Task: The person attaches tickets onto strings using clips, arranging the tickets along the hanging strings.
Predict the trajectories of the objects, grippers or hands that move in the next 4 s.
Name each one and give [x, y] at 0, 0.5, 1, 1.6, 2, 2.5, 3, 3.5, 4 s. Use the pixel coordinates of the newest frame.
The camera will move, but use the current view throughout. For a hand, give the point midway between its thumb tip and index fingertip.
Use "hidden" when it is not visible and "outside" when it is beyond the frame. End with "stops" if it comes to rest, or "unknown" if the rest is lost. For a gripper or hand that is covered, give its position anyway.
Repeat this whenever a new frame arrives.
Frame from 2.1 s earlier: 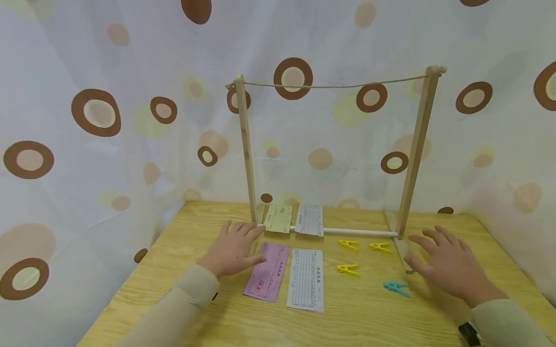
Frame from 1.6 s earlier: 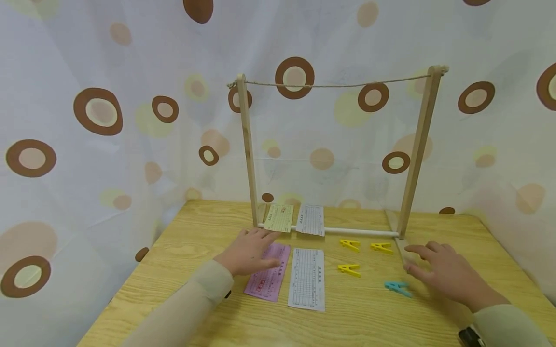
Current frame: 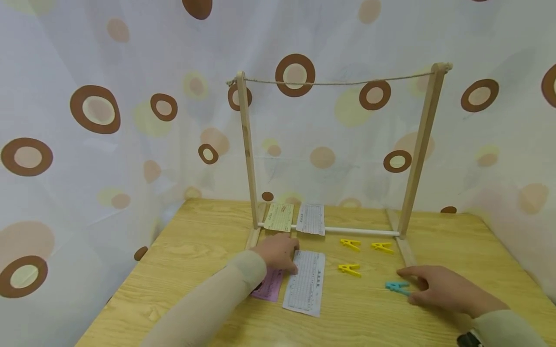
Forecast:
white paper ticket: [305, 282] [306, 282] [310, 274] [315, 265] [319, 261] [325, 249] [337, 233] [354, 204] [366, 175]
blue clothespin: [398, 287] [400, 284] [404, 275] [401, 255] [405, 240] [422, 199] [425, 164] [432, 123] [435, 79]
left hand: [303, 258] [300, 265] [302, 256] [307, 245] [310, 241] [317, 232] [328, 217] [339, 191] [351, 163]
right hand: [401, 281] [404, 282] [405, 269] [402, 250] [409, 236] [427, 194] [430, 159] [441, 119] [445, 77]

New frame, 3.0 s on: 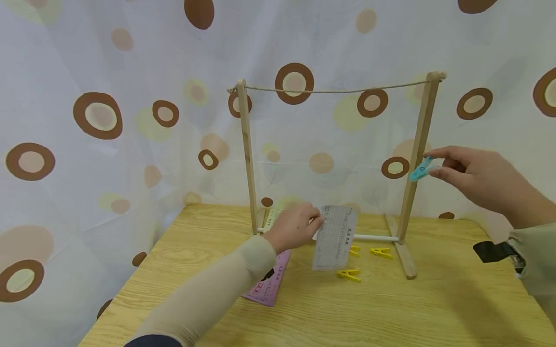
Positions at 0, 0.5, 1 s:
white paper ticket: [335, 238] [352, 209] [363, 180]
blue clothespin: [421, 170] [427, 130] [430, 87]
left hand: [326, 222] [337, 196] [349, 168]
right hand: [427, 164] [436, 125] [439, 85]

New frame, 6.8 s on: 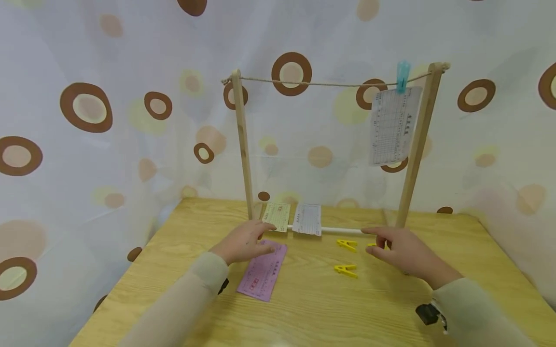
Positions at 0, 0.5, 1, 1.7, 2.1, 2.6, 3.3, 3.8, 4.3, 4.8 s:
pink paper ticket: [262, 271] [262, 271] [262, 271] [260, 273] [259, 267] [263, 259] [268, 252] [277, 249] [288, 244] [294, 236]
yellow clothespin: [346, 270] [346, 270] [346, 270] [346, 270] [346, 270] [347, 268] [351, 264] [353, 259] [355, 239] [358, 218]
left hand: [283, 236] [272, 245] [271, 247] [267, 255] [263, 254] [267, 242] [272, 233] [280, 231] [287, 229] [293, 222]
right hand: [365, 238] [358, 259] [355, 264] [352, 267] [352, 267] [354, 266] [359, 261] [357, 254] [360, 232] [365, 212]

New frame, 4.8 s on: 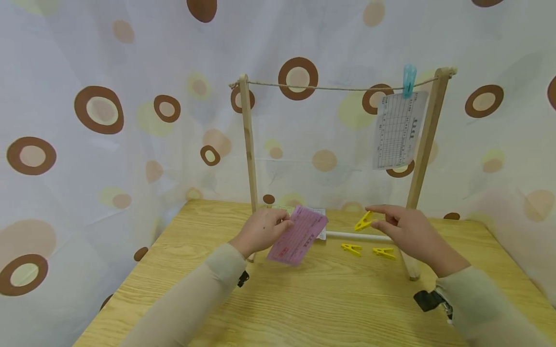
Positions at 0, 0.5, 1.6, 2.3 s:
pink paper ticket: [298, 236] [305, 217] [328, 170] [343, 140]
yellow clothespin: [363, 222] [368, 198] [376, 100] [368, 78]
left hand: [297, 224] [302, 208] [317, 162] [333, 133]
right hand: [370, 216] [375, 194] [387, 97] [377, 73]

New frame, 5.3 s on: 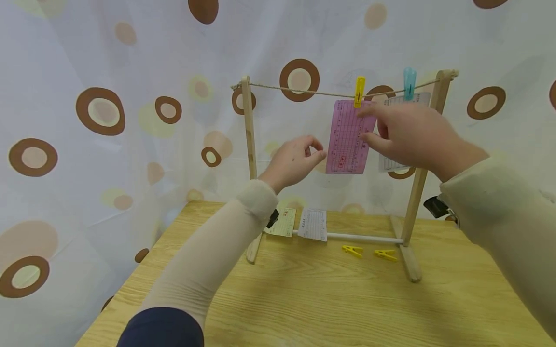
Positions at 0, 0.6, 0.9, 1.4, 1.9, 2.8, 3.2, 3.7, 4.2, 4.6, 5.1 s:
white paper ticket: [313, 225] [313, 225] [313, 225] [313, 225] [313, 225] [313, 225] [315, 223] [316, 218] [316, 213] [315, 208] [315, 205]
yellow clothespin: [385, 254] [385, 254] [385, 254] [385, 254] [385, 254] [385, 254] [384, 252] [382, 247] [384, 243] [383, 236] [380, 231]
left hand: [329, 153] [324, 172] [320, 185] [312, 207] [306, 219] [308, 226] [306, 228] [305, 220] [306, 215] [305, 212] [304, 209]
right hand: [362, 130] [368, 166] [371, 187] [378, 219] [386, 244] [390, 252] [392, 252] [392, 249] [393, 245] [392, 237] [386, 232]

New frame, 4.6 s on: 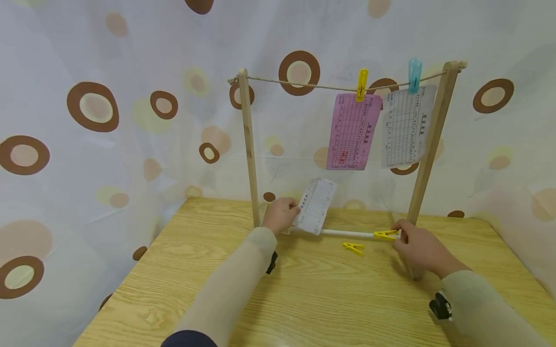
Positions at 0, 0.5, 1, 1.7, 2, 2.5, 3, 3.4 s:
white paper ticket: [315, 206] [315, 203] [311, 197] [305, 190] [302, 184] [297, 174] [298, 155] [301, 140]
yellow clothespin: [385, 234] [382, 230] [378, 220] [376, 205] [372, 194] [358, 161] [336, 108] [323, 81]
left hand: [305, 209] [304, 207] [300, 203] [295, 200] [291, 196] [287, 188] [287, 171] [290, 156]
right hand: [394, 235] [387, 229] [383, 219] [384, 200] [379, 190] [368, 157] [348, 107] [336, 76]

